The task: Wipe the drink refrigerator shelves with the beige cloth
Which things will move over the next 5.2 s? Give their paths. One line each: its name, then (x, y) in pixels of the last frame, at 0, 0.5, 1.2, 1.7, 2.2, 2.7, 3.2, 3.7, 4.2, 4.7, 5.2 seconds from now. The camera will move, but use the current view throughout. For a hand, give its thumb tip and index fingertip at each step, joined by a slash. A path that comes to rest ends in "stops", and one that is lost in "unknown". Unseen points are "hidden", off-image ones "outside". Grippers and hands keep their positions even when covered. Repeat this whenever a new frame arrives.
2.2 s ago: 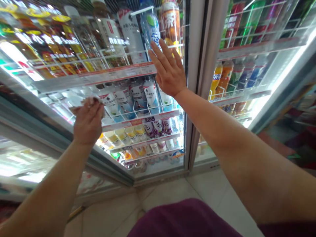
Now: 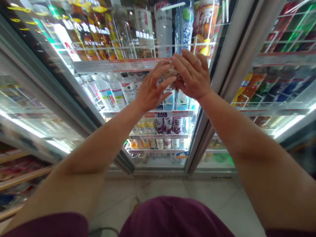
beige cloth: (172, 72) (184, 60) (184, 51) (178, 46) (175, 37) (161, 43) (142, 55) (129, 42) (147, 46) (163, 70) (176, 69)
left hand: (172, 91)/(170, 77) (131, 91)/(118, 75) stops
right hand: (174, 79)/(169, 61) (172, 82)/(168, 64) (179, 72)/(166, 62) (170, 75)/(164, 49) (170, 60)/(159, 50) (158, 63)/(144, 48) (137, 69)/(121, 59) (125, 63)/(111, 53) (141, 68)/(127, 57) (161, 79)/(148, 71) (172, 83)/(159, 77)

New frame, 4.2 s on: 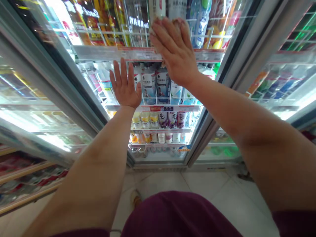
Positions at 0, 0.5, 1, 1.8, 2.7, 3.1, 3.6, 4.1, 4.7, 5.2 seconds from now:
beige cloth: (169, 33) (180, 61) (192, 60) (184, 38) (143, 42) (138, 47) (158, 62) (173, 53) (187, 62) (183, 74)
right hand: (160, 57)/(144, 44) (177, 70)/(163, 61) (186, 75)/(174, 68) (178, 60)/(163, 50) (137, 55)/(122, 44) (131, 61)/(119, 55) (157, 74)/(142, 70) (168, 72)/(154, 66) (181, 77)/(169, 68) (181, 81)/(168, 75)

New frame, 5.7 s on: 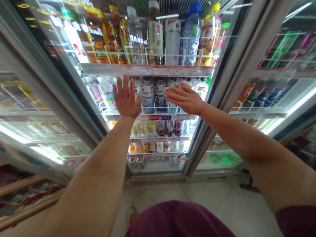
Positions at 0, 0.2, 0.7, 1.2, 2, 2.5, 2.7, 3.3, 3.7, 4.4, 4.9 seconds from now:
beige cloth: (178, 91) (190, 78) (193, 85) (178, 91) (161, 44) (162, 30) (165, 19) (126, 8) outside outside outside
left hand: (142, 95)/(132, 80) (141, 95)/(132, 79) (141, 95)/(130, 81) (140, 95)/(132, 79) (139, 95)/(133, 80) (138, 95)/(132, 79) (139, 95)/(132, 79) (91, 79)/(78, 57) (93, 85)/(76, 64) (91, 85)/(72, 64) (91, 86)/(76, 65)
right hand: (177, 99)/(164, 96) (182, 92)/(172, 83) (186, 96)/(178, 85) (177, 97)/(165, 90) (162, 51)/(146, 35) (159, 48)/(143, 34) (164, 38)/(147, 20) (125, 28)/(105, 4) outside outside outside

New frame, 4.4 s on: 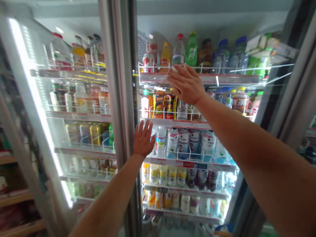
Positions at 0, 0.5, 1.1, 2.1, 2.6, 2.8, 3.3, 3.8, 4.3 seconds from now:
beige cloth: (182, 77) (202, 73) (235, 62) (219, 84) (241, 91) (266, 84) (264, 87) (213, 81) (209, 90)
left hand: (154, 135)/(152, 123) (154, 135)/(152, 122) (154, 135)/(152, 122) (154, 135)/(151, 122) (154, 135)/(152, 123) (154, 124)/(153, 114) (168, 102)/(167, 87) stops
right hand: (176, 86)/(166, 77) (195, 89)/(185, 78) (218, 77)/(216, 61) (214, 92)/(208, 81) (235, 99)/(231, 86) (255, 90)/(256, 77) (250, 96)/(252, 80) (208, 92)/(199, 79) (206, 97)/(195, 87)

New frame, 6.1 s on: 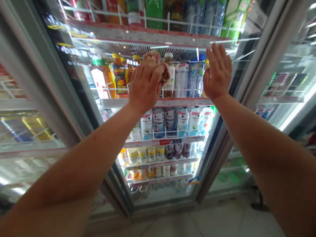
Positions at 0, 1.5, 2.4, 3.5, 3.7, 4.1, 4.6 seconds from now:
beige cloth: (155, 67) (139, 91) (130, 94) hidden hidden (147, 95) (159, 93)
left hand: (160, 82)/(164, 70) (141, 100)/(147, 92) (138, 105)/(140, 96) unknown
right hand: (208, 70)/(205, 48) (208, 77)/(209, 56) (207, 82)/(208, 61) stops

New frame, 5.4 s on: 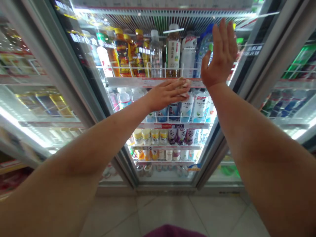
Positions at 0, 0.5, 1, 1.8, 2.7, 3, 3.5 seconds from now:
beige cloth: (181, 88) (183, 78) (154, 6) (130, 46) (108, 62) (98, 51) (96, 63)
left hand: (179, 93)/(187, 94) (181, 90)/(190, 89) (158, 29)/(166, 6) (136, 68)/(145, 55) (119, 74)/(121, 67) (105, 71)/(108, 56) (100, 68)/(100, 55)

